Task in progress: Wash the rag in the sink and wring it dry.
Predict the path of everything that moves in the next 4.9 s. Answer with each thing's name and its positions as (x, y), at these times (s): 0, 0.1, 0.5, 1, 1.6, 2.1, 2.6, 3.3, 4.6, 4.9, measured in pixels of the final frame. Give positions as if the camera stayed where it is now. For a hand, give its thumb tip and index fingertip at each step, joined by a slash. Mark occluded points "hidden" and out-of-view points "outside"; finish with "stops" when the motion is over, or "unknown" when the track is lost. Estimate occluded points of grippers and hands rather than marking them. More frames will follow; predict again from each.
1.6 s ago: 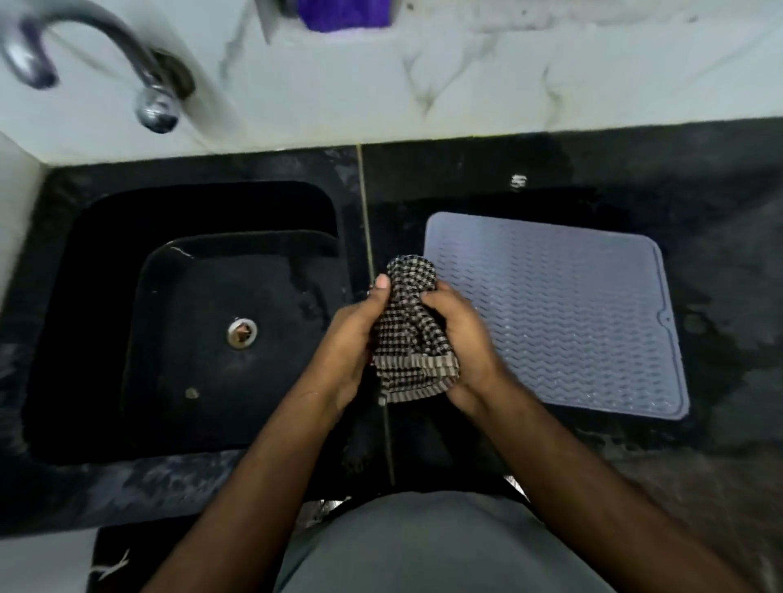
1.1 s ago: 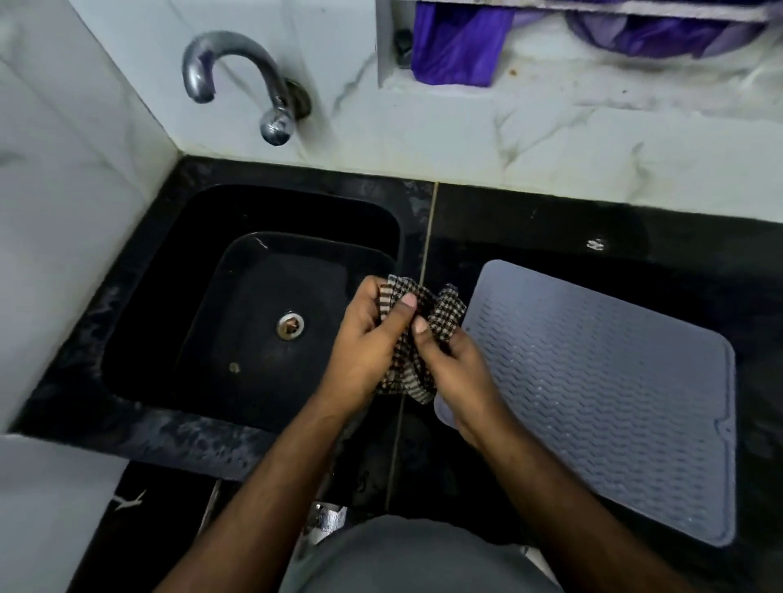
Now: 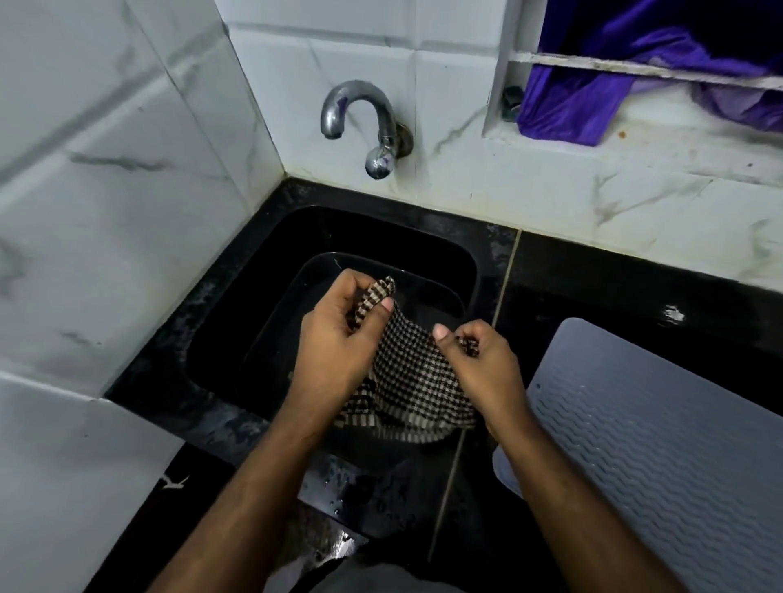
black and white checkered rag: (404, 369) (398, 365) (404, 329) (364, 313) (345, 305) (352, 299) (360, 336) (362, 349) (383, 362) (391, 368)
left hand: (390, 299)/(385, 298) (388, 297)/(381, 299) (391, 285)/(415, 289) (327, 265)/(374, 284) (348, 278)/(351, 278) (351, 304)/(332, 267) (380, 339)/(385, 340) (373, 371)/(374, 359) (376, 347)/(390, 329) (377, 369)/(383, 350)
right hand: (438, 324)/(450, 344) (425, 313)/(435, 319) (420, 274)/(402, 279) (378, 268)/(367, 259) (365, 280)/(340, 280) (357, 296)/(334, 289) (390, 321)/(378, 320) (379, 348)/(365, 323) (377, 383)/(377, 374) (380, 390)/(390, 359)

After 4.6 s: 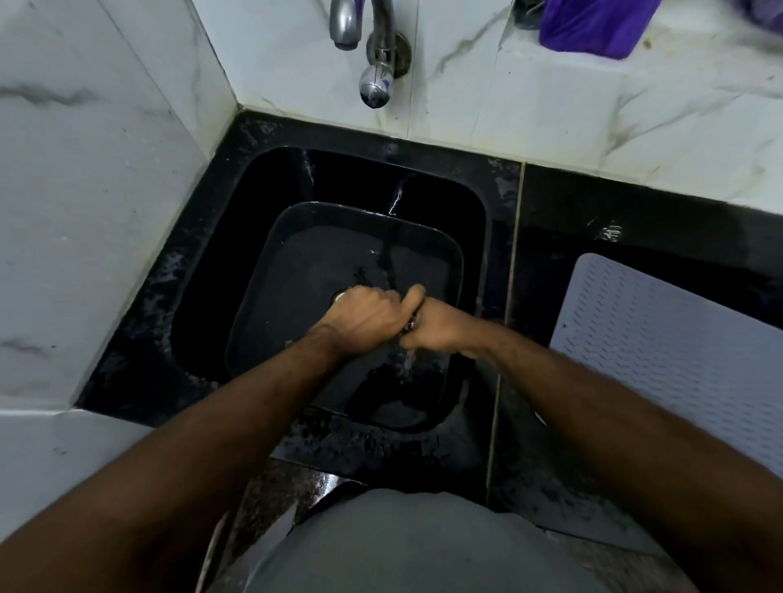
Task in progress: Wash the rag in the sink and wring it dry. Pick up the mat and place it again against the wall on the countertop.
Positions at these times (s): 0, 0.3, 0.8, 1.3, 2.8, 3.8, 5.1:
black and white checkered rag: (409, 323) (413, 328) (413, 325) (406, 336) (576, 382) (533, 399) (514, 386)
left hand: (400, 308)/(412, 287) (398, 330)/(401, 309) (428, 348)/(418, 344) (397, 320)/(404, 284) (565, 379)/(568, 356) (562, 415)/(511, 366) (592, 366)/(581, 333)
right hand: (405, 346)/(403, 337) (408, 352)/(409, 317) (432, 313)/(415, 286) (404, 339)/(406, 328) (603, 349)/(600, 346) (538, 371)/(538, 338) (596, 368)/(587, 352)

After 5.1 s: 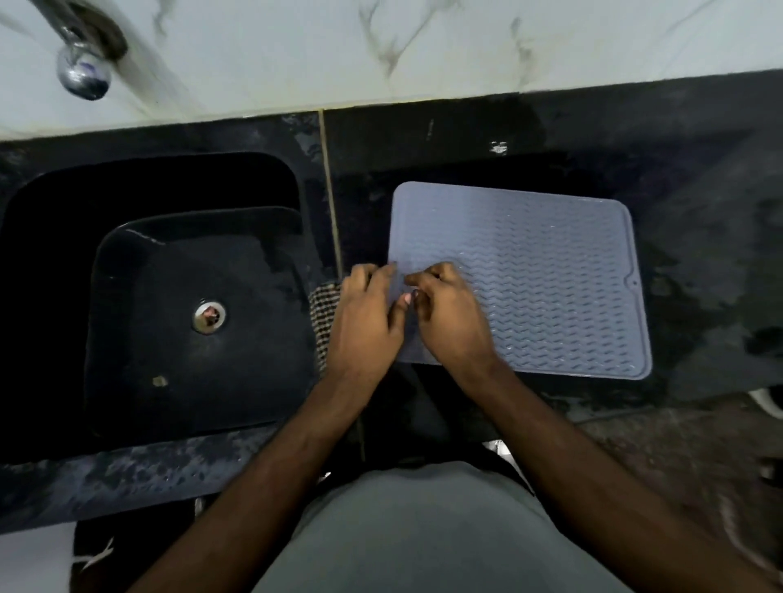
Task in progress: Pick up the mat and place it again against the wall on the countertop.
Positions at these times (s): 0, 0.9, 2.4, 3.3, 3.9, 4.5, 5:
gray ribbed silicone mat: (514, 279) (505, 283) (459, 203) (443, 183) (446, 176) stops
left hand: (404, 294)/(391, 267) (491, 241)/(451, 210) (333, 167)/(332, 191) (339, 149)/(316, 154) (401, 157)/(364, 131) (401, 158)/(364, 128) (413, 169)/(372, 144)
right hand: (416, 294)/(409, 281) (633, 272)/(629, 250) (577, 128)/(579, 139) (539, 130)/(550, 125) (441, 173)/(444, 143) stops

